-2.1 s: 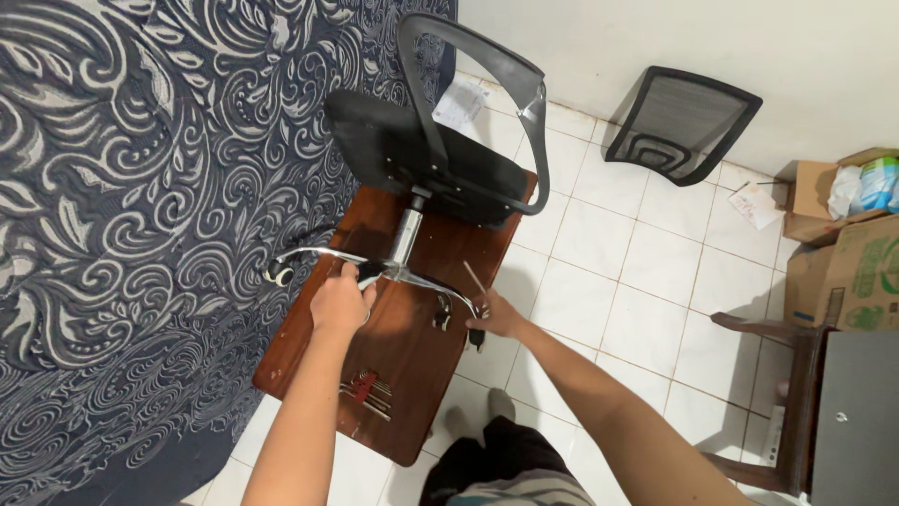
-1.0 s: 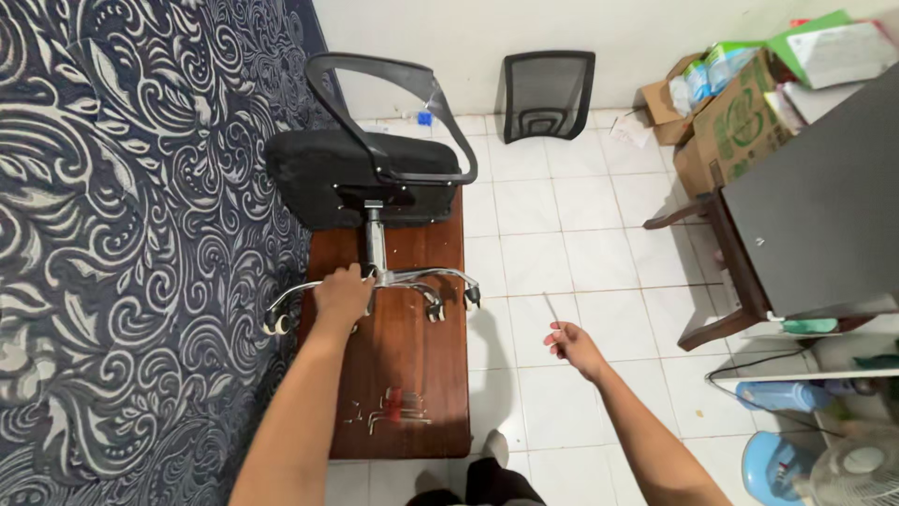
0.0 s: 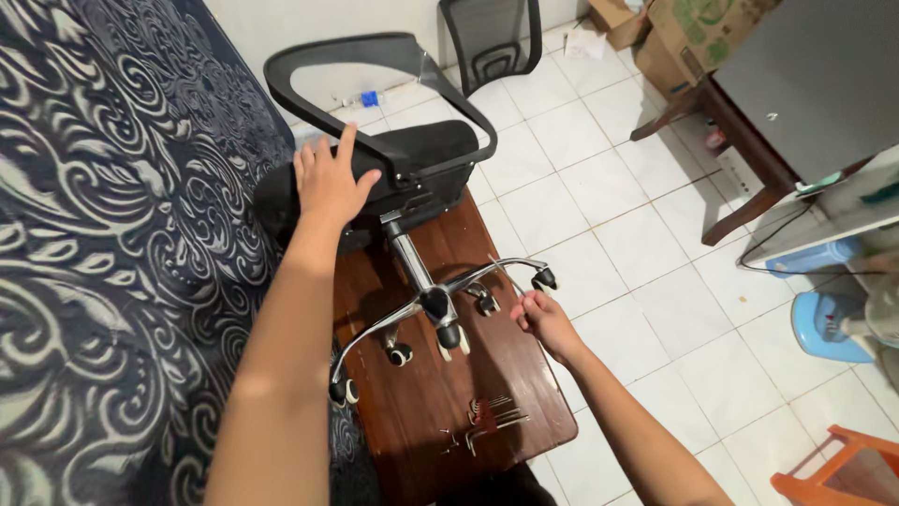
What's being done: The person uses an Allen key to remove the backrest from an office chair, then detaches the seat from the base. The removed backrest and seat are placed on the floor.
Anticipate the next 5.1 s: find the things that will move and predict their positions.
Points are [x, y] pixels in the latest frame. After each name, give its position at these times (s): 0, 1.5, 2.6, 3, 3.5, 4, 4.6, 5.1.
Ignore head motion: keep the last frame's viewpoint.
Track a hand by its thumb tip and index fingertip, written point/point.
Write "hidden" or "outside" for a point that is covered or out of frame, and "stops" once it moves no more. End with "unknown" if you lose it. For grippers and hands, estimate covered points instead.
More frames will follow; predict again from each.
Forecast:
long silver Allen key: [515, 285] [433, 203] [424, 204] [426, 201] [426, 205] [423, 209] [431, 201] [428, 201]
left hand: [377, 175]/[353, 122] [400, 160]/[366, 127] stops
right hand: [526, 298]/[519, 303] [449, 225]/[442, 229] [431, 230]/[437, 223] [435, 229]/[439, 221] [433, 243]/[430, 221] [421, 246]/[427, 235] [445, 232]/[446, 219] [442, 225]/[432, 231]

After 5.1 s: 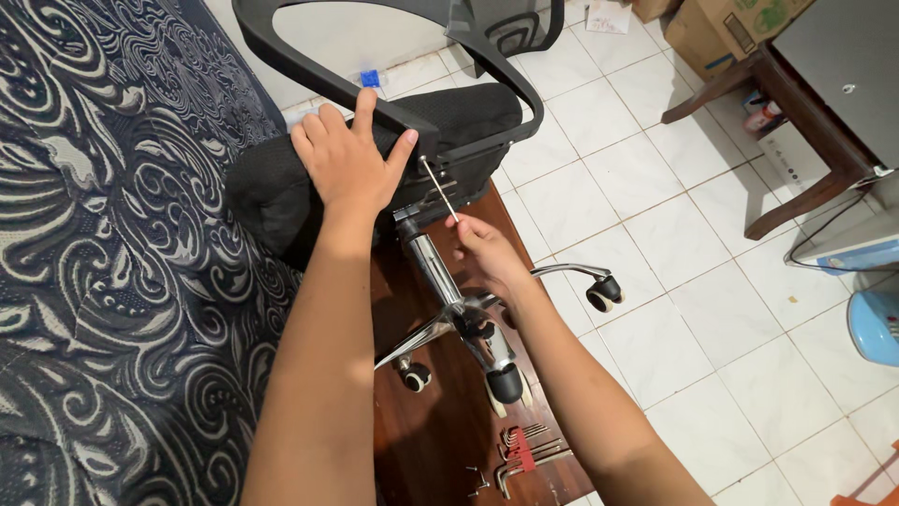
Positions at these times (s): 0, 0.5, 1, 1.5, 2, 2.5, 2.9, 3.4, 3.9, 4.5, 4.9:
right hand: [459, 219]/[447, 227] [471, 220]/[454, 215] [467, 224]/[455, 233] [461, 224]/[458, 235] [441, 232]/[432, 211] [466, 222]/[439, 224] [447, 238]/[441, 219] [462, 226]/[460, 223] [453, 223]/[447, 217] [455, 230]/[452, 212] [454, 234]/[437, 226]

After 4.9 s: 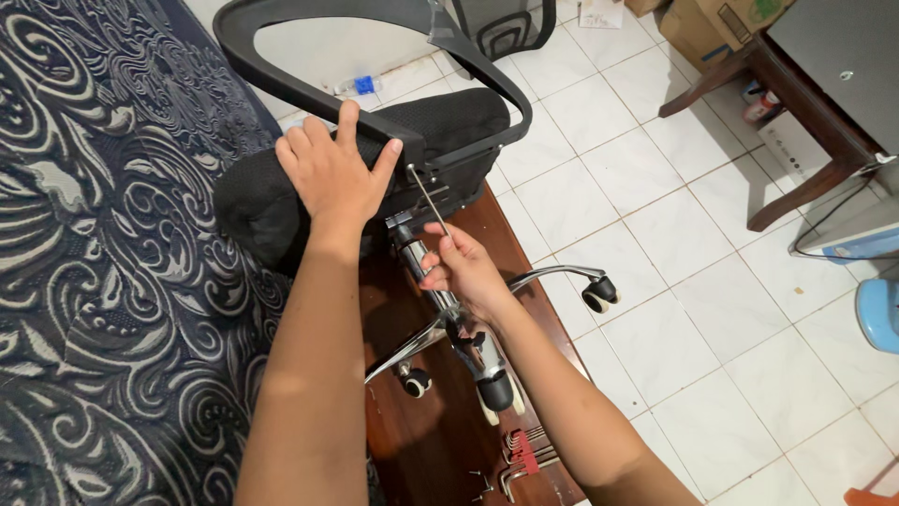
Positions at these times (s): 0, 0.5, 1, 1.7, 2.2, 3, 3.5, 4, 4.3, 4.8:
right hand: [446, 240]/[430, 233] [447, 238]/[453, 217] [447, 230]/[429, 232] [437, 242]/[432, 236] [444, 233]/[421, 231] [487, 218]/[441, 221] [441, 234]/[438, 245] [460, 234]/[434, 237] [452, 237]/[455, 221] [452, 240]/[442, 225]

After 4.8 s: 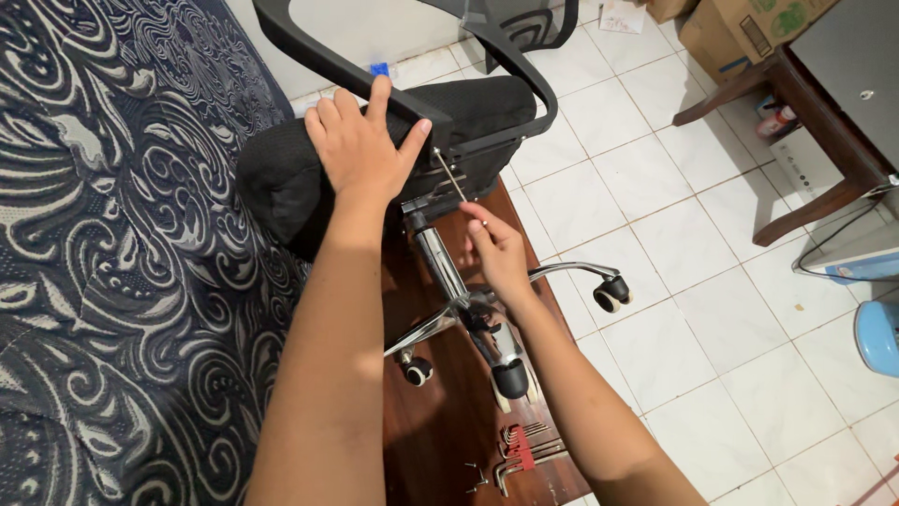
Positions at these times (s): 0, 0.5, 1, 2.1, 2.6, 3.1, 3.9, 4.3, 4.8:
long silver Allen key: [455, 184] [451, 187] [455, 186] [455, 184] [454, 191] [470, 174] [462, 167] [463, 181] [453, 180]
long silver bolt: [437, 150] [438, 150] [436, 151] [437, 153] [431, 153] [452, 140] [445, 139] stops
left hand: [425, 123]/[382, 78] [427, 123]/[383, 78] [427, 124]/[383, 79] [425, 127]/[383, 83] [365, 167]/[366, 88] [383, 140]/[347, 93] [440, 144]/[443, 151] [445, 145]/[452, 147] [436, 145]/[455, 145]
right hand: [471, 225]/[461, 209] [460, 223]/[447, 218] [481, 214]/[451, 212] [467, 218]/[461, 181] [462, 229]/[452, 235] [485, 206]/[497, 191] [490, 201]/[470, 194] [475, 207]/[457, 206] [468, 223]/[454, 224]

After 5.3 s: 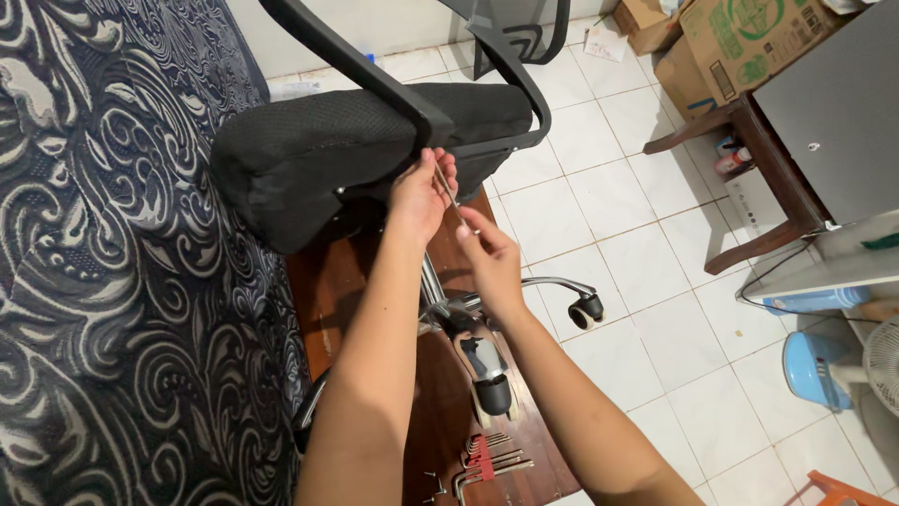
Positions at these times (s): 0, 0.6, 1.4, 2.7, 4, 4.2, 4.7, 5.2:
long silver Allen key: [449, 193] [453, 205] [454, 209] [469, 226] [479, 230] [463, 218] [446, 214] [442, 203]
long silver bolt: [431, 152] [427, 154] [423, 154] [420, 153] [412, 151] [416, 152] stops
left hand: [427, 151]/[440, 154] [423, 152]/[439, 158] [417, 154]/[432, 161] [414, 152]/[434, 162] [402, 154]/[426, 157] [410, 154]/[425, 158] stops
right hand: [461, 230]/[461, 211] [459, 242]/[470, 225] [469, 246]/[473, 246] [483, 259]/[485, 255] [498, 265]/[498, 265] [483, 254]/[483, 252] [464, 241]/[466, 240] [466, 237]/[463, 241]

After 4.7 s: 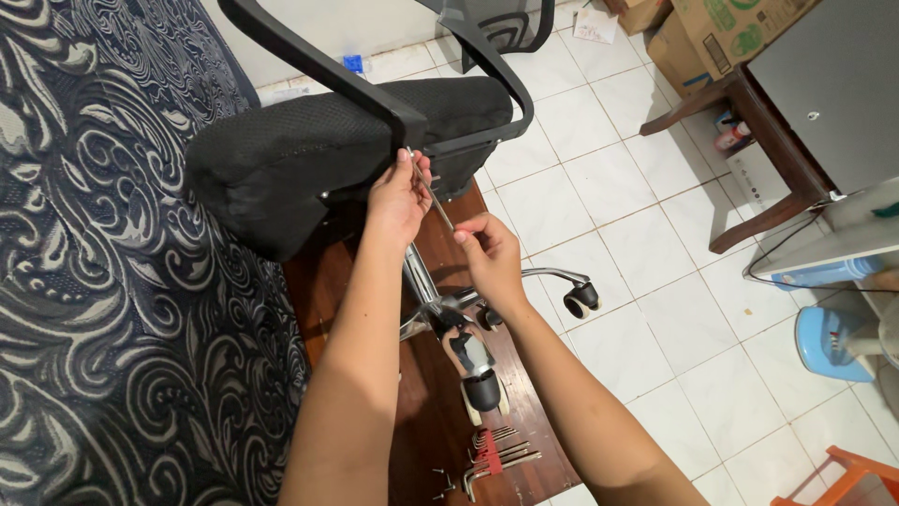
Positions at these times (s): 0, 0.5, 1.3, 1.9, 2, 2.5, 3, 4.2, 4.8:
long silver Allen key: [438, 207] [433, 196] [437, 190] [439, 202] [440, 204] [439, 207] [442, 196] [492, 264] [499, 414]
long silver bolt: [409, 150] [408, 152] [413, 148] [406, 147] [406, 146] [409, 145] [415, 146] [415, 210] [399, 420]
left hand: [403, 151]/[416, 155] [402, 152]/[418, 156] [408, 150]/[427, 152] [402, 146]/[417, 156] [402, 145]/[419, 153] [402, 144]/[418, 147] [413, 148]/[432, 150] [424, 218]/[431, 212] [404, 431]/[403, 422]
right hand: [457, 232]/[459, 232] [459, 228]/[457, 232] [454, 241]/[449, 228] [452, 234]/[440, 233] [447, 230]/[440, 232] [452, 235]/[466, 211] [462, 231]/[451, 209] [534, 297]/[513, 278] [536, 423]/[519, 419]

